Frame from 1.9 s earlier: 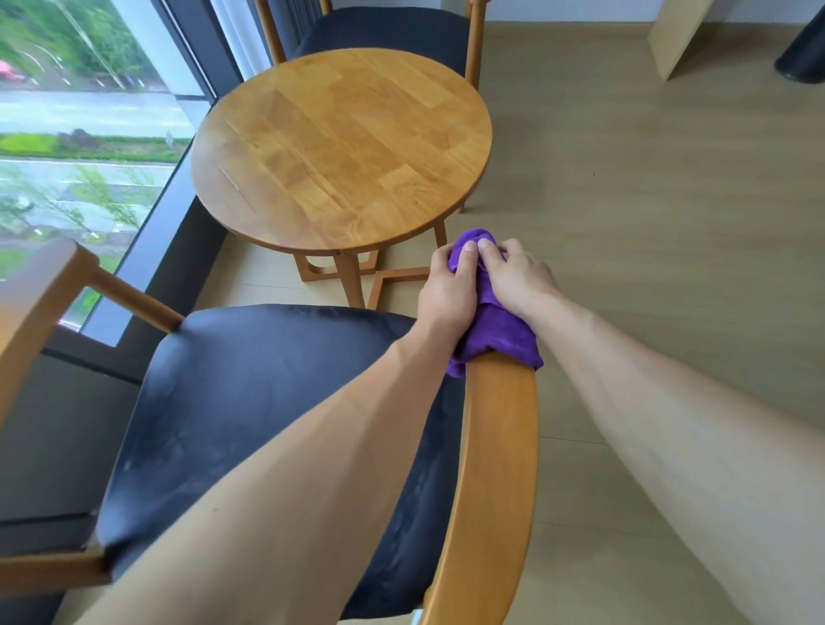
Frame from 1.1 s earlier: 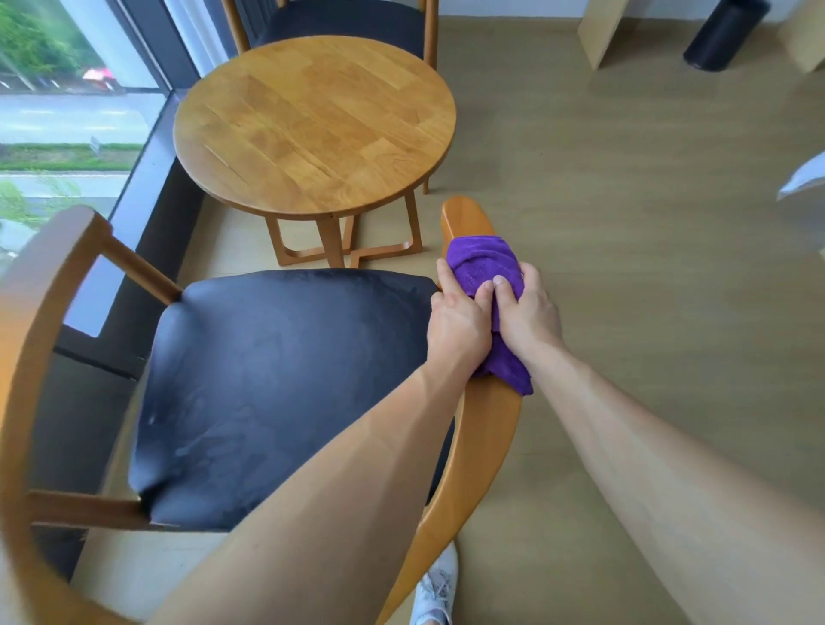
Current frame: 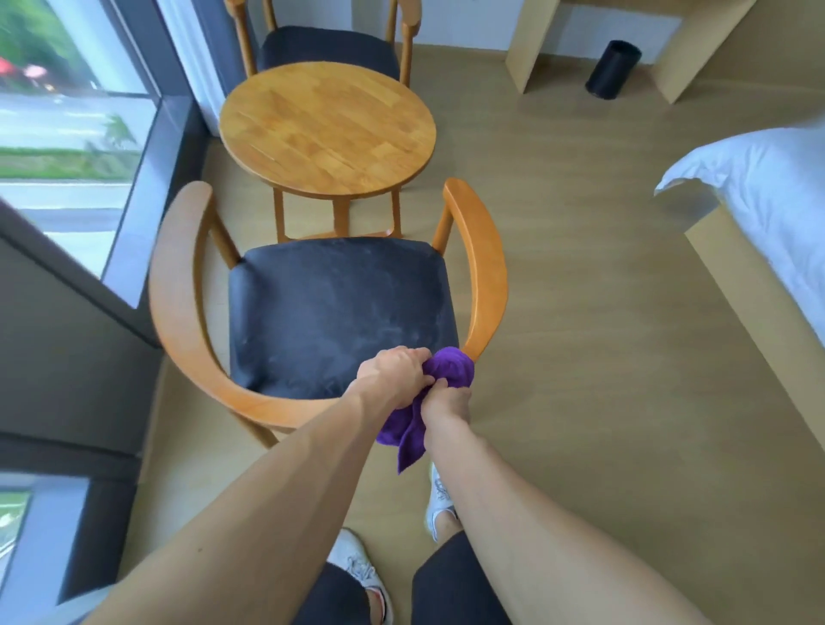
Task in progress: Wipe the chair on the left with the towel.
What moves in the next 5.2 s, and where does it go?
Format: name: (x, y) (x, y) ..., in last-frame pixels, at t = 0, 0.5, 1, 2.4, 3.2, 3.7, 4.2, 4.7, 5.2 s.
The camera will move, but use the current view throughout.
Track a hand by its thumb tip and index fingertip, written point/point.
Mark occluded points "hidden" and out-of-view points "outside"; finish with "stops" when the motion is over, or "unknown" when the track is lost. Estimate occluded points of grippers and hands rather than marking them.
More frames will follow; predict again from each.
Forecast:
purple towel: (423, 397) (359, 417) (326, 410) (186, 341) (185, 245) (211, 198) (205, 206) (188, 230) (181, 286)
left hand: (433, 372)/(421, 364) (348, 406)/(356, 384) (349, 412)/(326, 387) (170, 340)/(159, 326) (172, 231)/(171, 238) (197, 172)/(204, 184) (186, 184)/(181, 203) (170, 217)/(170, 237) (158, 279)/(159, 292)
right hand: (442, 380)/(449, 389) (377, 434)/(367, 444) (335, 388)/(314, 375) (201, 343)/(197, 340) (186, 240)/(205, 253) (208, 180)/(223, 190) (202, 194)/(224, 211) (183, 228)/(205, 245) (178, 285)/(202, 298)

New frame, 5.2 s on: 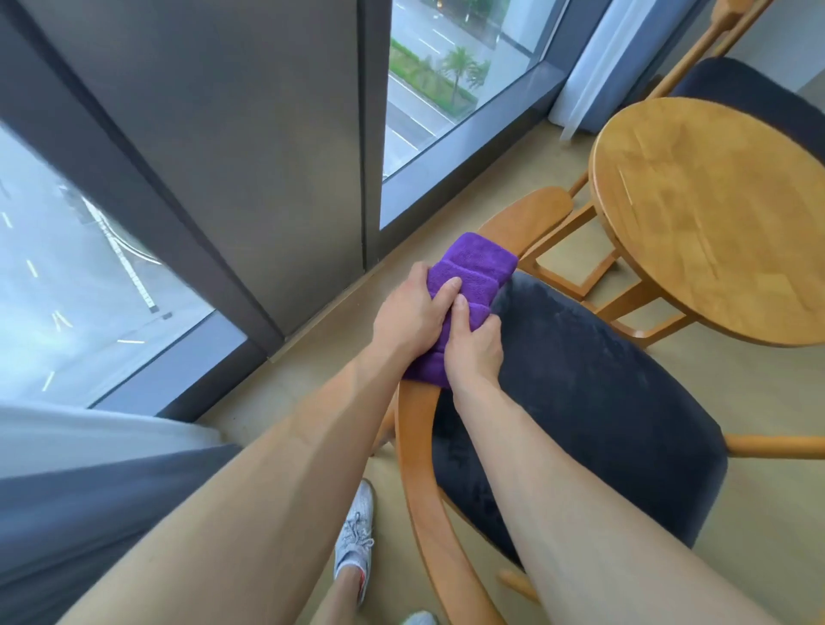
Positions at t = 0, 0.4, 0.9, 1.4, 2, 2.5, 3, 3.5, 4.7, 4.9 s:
purple towel: (464, 294) (423, 396) (449, 543) (419, 400) (527, 226) (542, 224) (480, 268) (416, 428) outside outside
left hand: (454, 275)/(438, 280) (414, 388)/(404, 377) (428, 518)/(412, 513) (412, 397)/(410, 392) (524, 210)/(519, 203) (562, 187)/(537, 200) (477, 250)/(461, 254) (415, 427)/(393, 432) outside outside
right hand: (464, 293)/(468, 318) (430, 401)/(429, 420) (466, 541)/(450, 546) (434, 411)/(435, 421) (530, 230)/(528, 251) (565, 208)/(555, 236) (481, 270)/(484, 289) (430, 454)/(432, 471) outside outside

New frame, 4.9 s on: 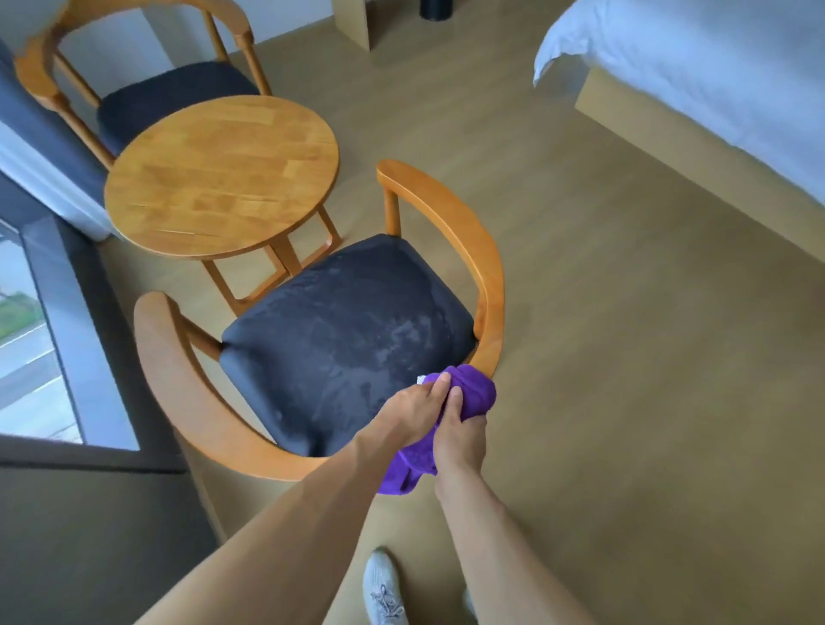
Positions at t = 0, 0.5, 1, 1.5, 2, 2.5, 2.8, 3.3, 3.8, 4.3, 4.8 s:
purple towel: (438, 425) (482, 370) (457, 397) (485, 301) (463, 241) (428, 208) (408, 189) outside outside outside outside
left hand: (445, 375)/(440, 391) (494, 308)/(488, 321) (482, 332)/(477, 344) (469, 289)/(455, 276) (444, 214)/(438, 221) (398, 181)/(401, 196) (373, 163)/(380, 173) outside outside outside outside
right hand: (456, 387)/(454, 405) (494, 317)/(483, 328) (492, 347)/(493, 344) (492, 261)/(491, 261) (451, 206)/(454, 207) (406, 176)/(405, 161) (380, 160)/(377, 160) outside outside outside outside

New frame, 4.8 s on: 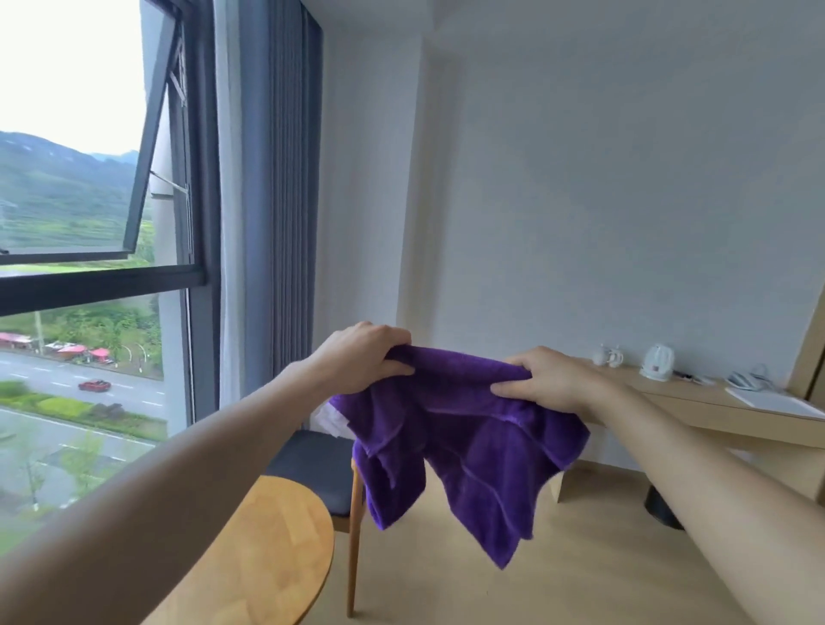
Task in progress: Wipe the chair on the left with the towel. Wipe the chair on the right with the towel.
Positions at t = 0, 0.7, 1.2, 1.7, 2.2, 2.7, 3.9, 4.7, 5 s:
purple towel: (464, 432) (454, 354) (434, 324) (356, 373) (315, 397) (294, 447) (286, 439) (270, 451) (270, 458)
left hand: (415, 368)/(397, 358) (458, 324)/(468, 326) (414, 317)/(420, 332) (342, 359)/(337, 361) (302, 385)/(298, 387) (291, 442)/(273, 444) (295, 438)/(290, 430) (276, 454)/(266, 444) (282, 454)/(265, 453)
right hand: (491, 389)/(499, 397) (458, 312)/(448, 327) (438, 307)/(431, 312) (360, 361)/(356, 363) (324, 393)/(322, 394) (308, 436)/(304, 434) (308, 448)/(305, 444) (314, 443)/(309, 442) (312, 442)/(308, 443)

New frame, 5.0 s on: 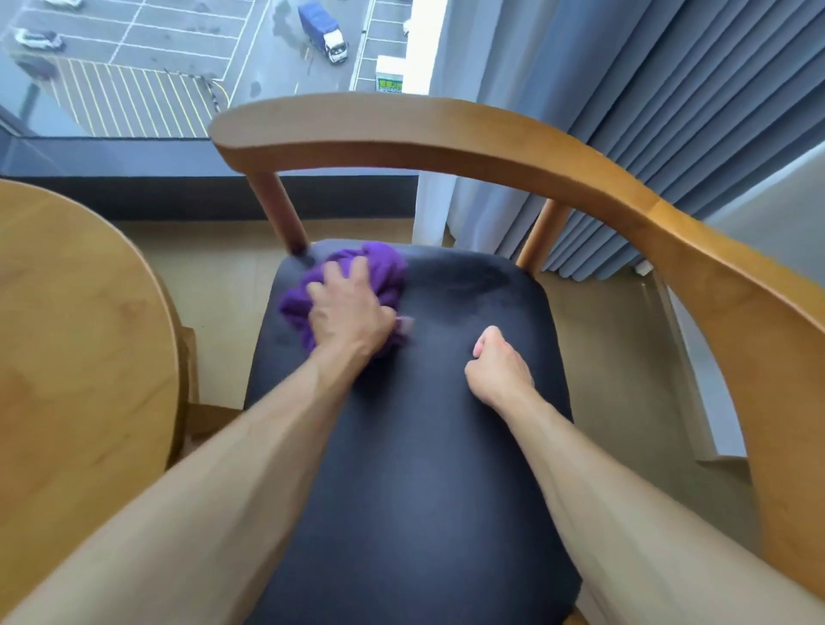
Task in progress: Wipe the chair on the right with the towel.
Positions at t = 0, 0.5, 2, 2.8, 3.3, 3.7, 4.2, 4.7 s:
purple towel: (348, 296) (278, 296) (465, 484) (375, 453) (434, 459) (301, 545) (316, 439) (406, 570)
left hand: (384, 315)/(363, 272) (269, 313)/(265, 271) (474, 543)/(493, 515) (388, 483)/(396, 452) (293, 357)/(328, 331) (307, 337)/(322, 319) (306, 320)/(327, 318) (353, 385)/(330, 318)
right hand: (485, 364)/(480, 351) (478, 365)/(482, 356) (471, 352)/(467, 347) (454, 372)/(460, 356) (403, 450)/(424, 387) (224, 568)/(204, 549) (301, 414)/(293, 384) (378, 598)/(362, 581)

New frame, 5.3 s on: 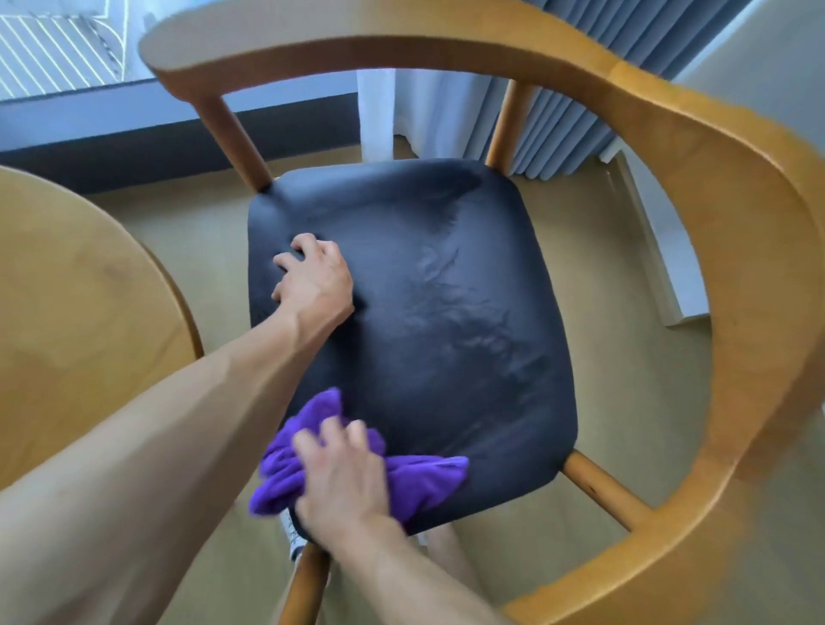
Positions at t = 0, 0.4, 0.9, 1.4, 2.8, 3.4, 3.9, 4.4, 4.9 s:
purple towel: (351, 466) (466, 489) (536, 400) (443, 312) (518, 315) (515, 373) (371, 213) (502, 375) (387, 285)
left hand: (338, 298)/(306, 247) (353, 310)/(309, 249) (335, 300)/(309, 249) (415, 272)/(406, 221) (564, 343)/(592, 341) (581, 427)/(601, 410) (365, 228)/(374, 199) (494, 367)/(502, 359) (411, 297)/(394, 280)
right hand: (314, 484)/(304, 450) (438, 516)/(425, 519) (540, 393)/(544, 382) (474, 260)/(466, 266) (529, 378)/(518, 375) (624, 318)/(617, 304) (562, 325)/(552, 313) (553, 324)/(554, 315) (537, 324)/(535, 309)

